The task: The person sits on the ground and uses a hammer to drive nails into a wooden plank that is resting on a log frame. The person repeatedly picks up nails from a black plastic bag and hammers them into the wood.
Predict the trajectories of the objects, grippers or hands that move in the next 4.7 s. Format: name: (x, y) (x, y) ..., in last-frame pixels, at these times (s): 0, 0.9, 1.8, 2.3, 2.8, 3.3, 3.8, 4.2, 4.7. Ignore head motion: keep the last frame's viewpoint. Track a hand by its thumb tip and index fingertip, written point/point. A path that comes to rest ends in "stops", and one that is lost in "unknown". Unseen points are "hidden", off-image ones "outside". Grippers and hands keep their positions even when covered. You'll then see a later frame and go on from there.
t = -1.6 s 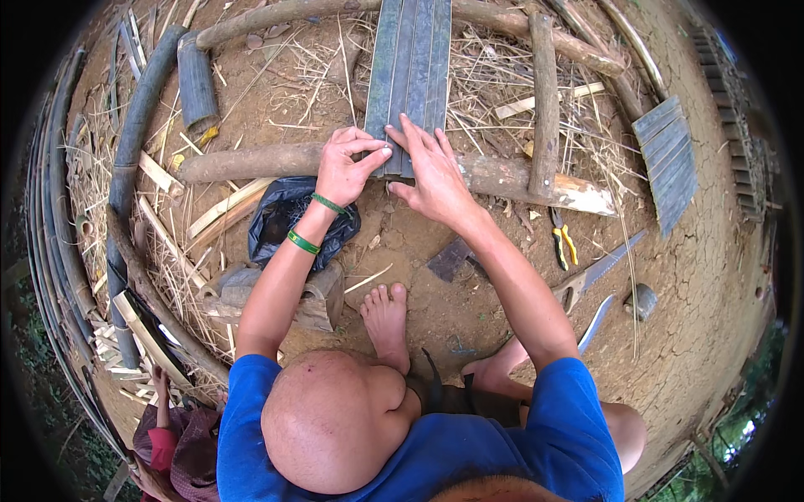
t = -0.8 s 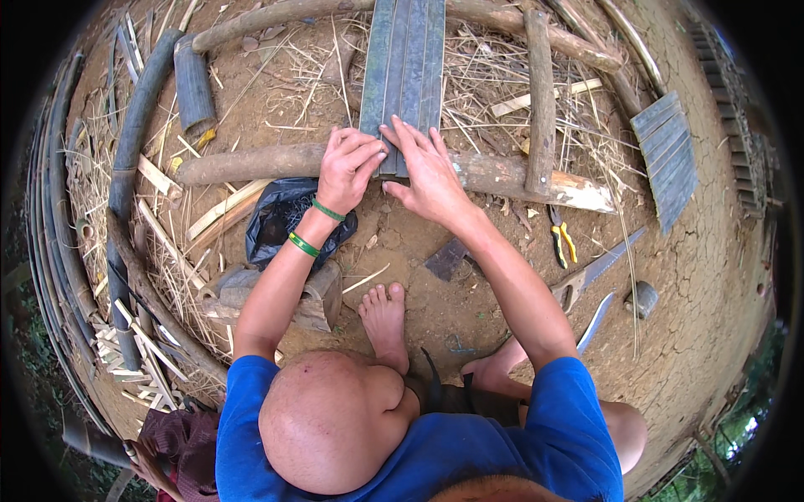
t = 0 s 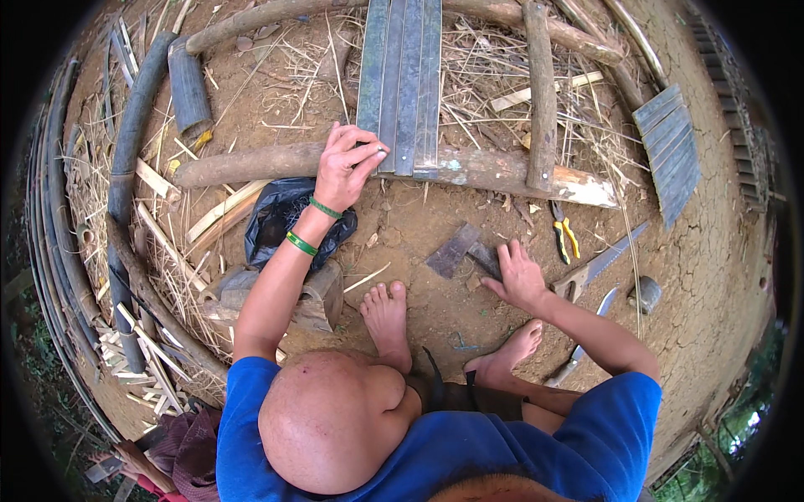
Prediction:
hatchet with wooden handle: (475, 254) (409, 170) (427, 162) (431, 185) (416, 170) (381, 153) (373, 137) (352, 163) (360, 156)
left hand: (381, 155)/(384, 151) (389, 159)/(388, 153) (380, 95)/(365, 86) (397, 101)/(392, 82) (400, 98)/(403, 85) (404, 98)/(402, 93) (404, 101)/(402, 95) (402, 100)/(402, 90) (403, 100)/(405, 87)
right hand: (490, 271)/(498, 245) (432, 206)/(440, 181) (450, 201)/(458, 178) (459, 228)/(469, 211) (444, 223)/(460, 206) (429, 209)/(444, 189) (431, 206)/(443, 181) (430, 214)/(441, 190) (435, 208)/(447, 191)

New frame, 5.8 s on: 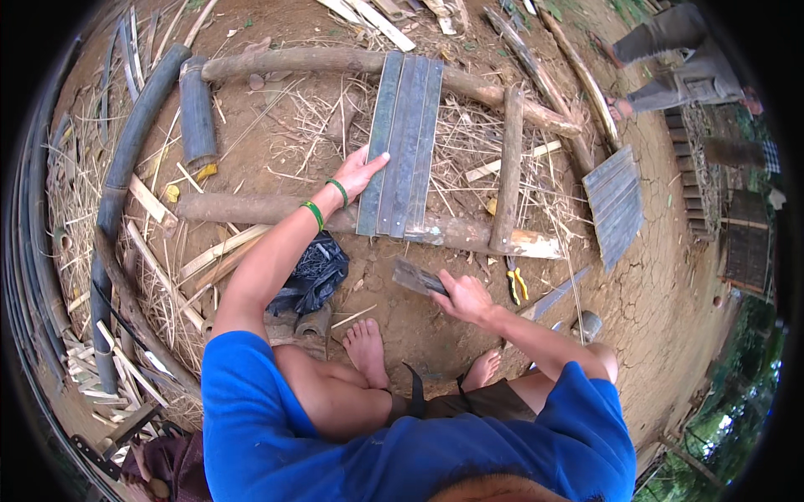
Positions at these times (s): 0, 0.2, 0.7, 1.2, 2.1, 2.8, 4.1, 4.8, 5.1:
hatchet with wooden handle: (423, 280) (434, 282) (455, 315) (455, 315) (455, 315) (439, 286) (385, 249) (400, 251) (387, 260)
small metal nail: hidden hidden hidden hidden (341, 205) (356, 203) (368, 212) stops
left hand: (388, 154)/(393, 149) (382, 145)/(388, 147) (369, 134)/(354, 133) (276, 271)/(274, 258) (346, 215)/(344, 208) (357, 212)/(355, 205) (364, 218)/(362, 211) (380, 175)/(371, 176) (383, 176)/(363, 181)
right hand: (432, 291)/(444, 278) (448, 296)/(456, 279) (419, 294)/(423, 272) (307, 254)/(308, 250) (392, 258)/(390, 249) (449, 293)/(454, 271) (401, 257)/(408, 239) (418, 264)/(427, 251) (401, 263)/(407, 240)

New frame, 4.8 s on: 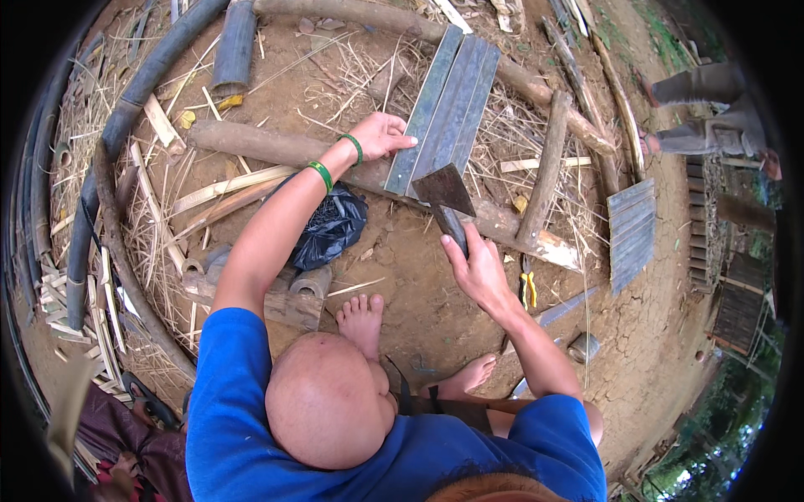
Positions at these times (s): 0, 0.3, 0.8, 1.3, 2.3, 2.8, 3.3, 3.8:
hatchet with wooden handle: (445, 206) (442, 202) (463, 175) (464, 166) (425, 200) (443, 186) (457, 193) (423, 195)
left hand: (417, 140)/(406, 142) (420, 142)/(398, 143) (417, 144)/(405, 142) (402, 171)/(396, 163) (396, 182)/(393, 176) (395, 178)/(396, 167) (414, 145)/(403, 149) (414, 149)/(409, 149)
right hand: (445, 237)/(455, 227) (432, 229)/(443, 205) (444, 217)/(451, 202) (449, 195)/(453, 199) (425, 230)/(438, 215) (433, 221)/(444, 212) (436, 225)/(449, 207) (430, 224)/(442, 212)

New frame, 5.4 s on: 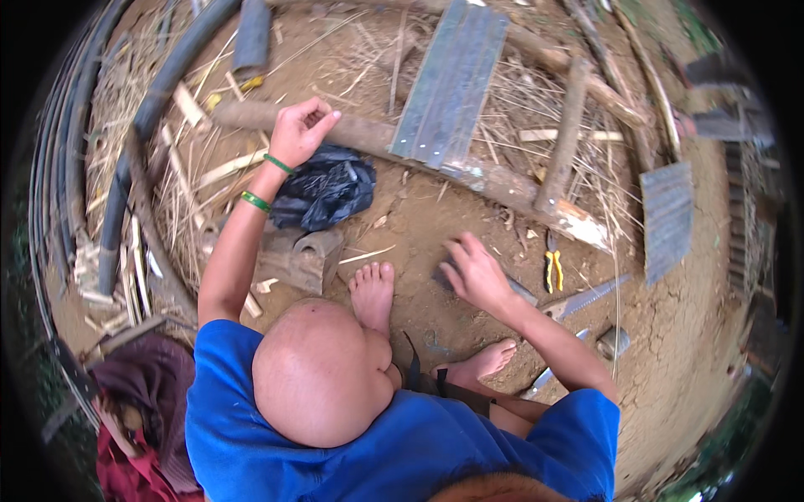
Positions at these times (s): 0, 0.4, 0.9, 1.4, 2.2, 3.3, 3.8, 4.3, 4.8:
hatchet with wooden handle: (445, 277) (445, 277) (445, 277) (477, 267) (565, 188) (528, 9) (514, 0) (524, 0) (545, 23)
small metal nail: hidden hidden (363, 115) (493, 8) (494, 19) (491, 18) (492, 20) (494, 20) (506, 27)
left hand: (338, 124)/(335, 120) (315, 191)/(319, 162) (354, 129)/(365, 107) (490, 11)/(488, 7) (493, 20)/(492, 17) (490, 20)/(490, 18) (490, 22)/(491, 20) (488, 22)/(489, 20) (486, 24)/(482, 7)
right hand: (442, 262)/(444, 239) (343, 183)/(344, 183) (363, 118)/(366, 125) (477, 267)/(493, 253) (555, 200)/(540, 218) (514, 29)/(525, 38) (506, 21)/(520, 31) (505, 16)/(517, 25) (526, 39)/(534, 53)

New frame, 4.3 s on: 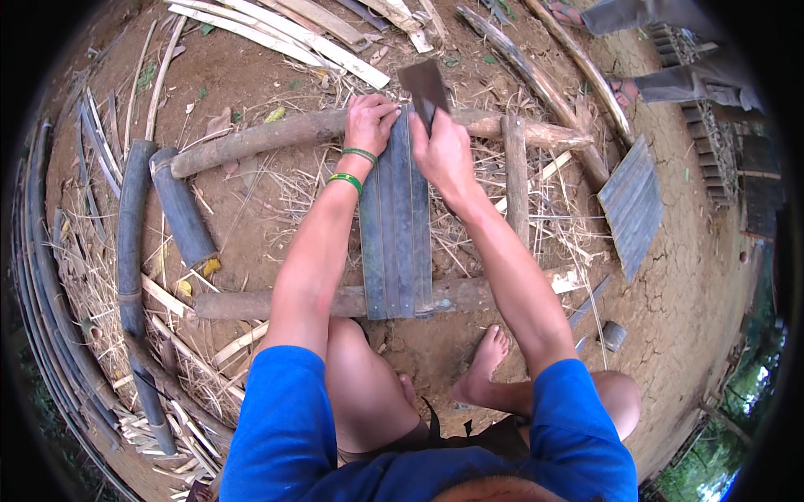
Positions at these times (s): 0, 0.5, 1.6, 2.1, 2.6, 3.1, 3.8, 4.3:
hatchet with wooden handle: (426, 98) (457, 122) (436, 97) (449, 99) (418, 111) (425, 65) (407, 77) (431, 84)
left hand: (394, 111)/(394, 107) (393, 117)/(382, 98) (408, 168)/(345, 152) stops
right hand: (411, 119)/(427, 115) (442, 142)/(455, 144) (420, 116)/(428, 124) (423, 116)/(435, 106) (420, 128)/(430, 120) (406, 96)/(414, 93) (396, 108)/(402, 91) (415, 114)/(435, 104)

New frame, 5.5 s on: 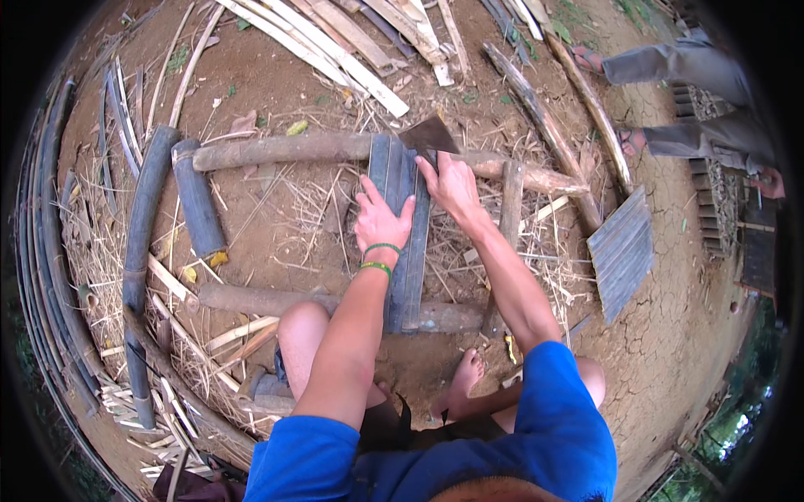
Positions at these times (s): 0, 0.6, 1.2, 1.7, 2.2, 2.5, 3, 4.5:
hatchet with wooden handle: (428, 142) (433, 126) (432, 129) (421, 141) (441, 238) (549, 187) (559, 180) (527, 200)
left hand: (414, 199)/(361, 177) (413, 197)/(360, 175) (413, 193)/(361, 173) (411, 194)/(360, 173) (342, 198)/(306, 179) (256, 304)/(244, 315) (310, 318)/(287, 309) (304, 334)/(304, 332)
right hand: (422, 160)/(437, 163) (429, 150)/(447, 148) (427, 151)/(443, 148) (421, 153)/(435, 149) (421, 259)/(415, 251) (561, 179)/(547, 181) (579, 162)/(568, 162) (539, 151)/(535, 162)

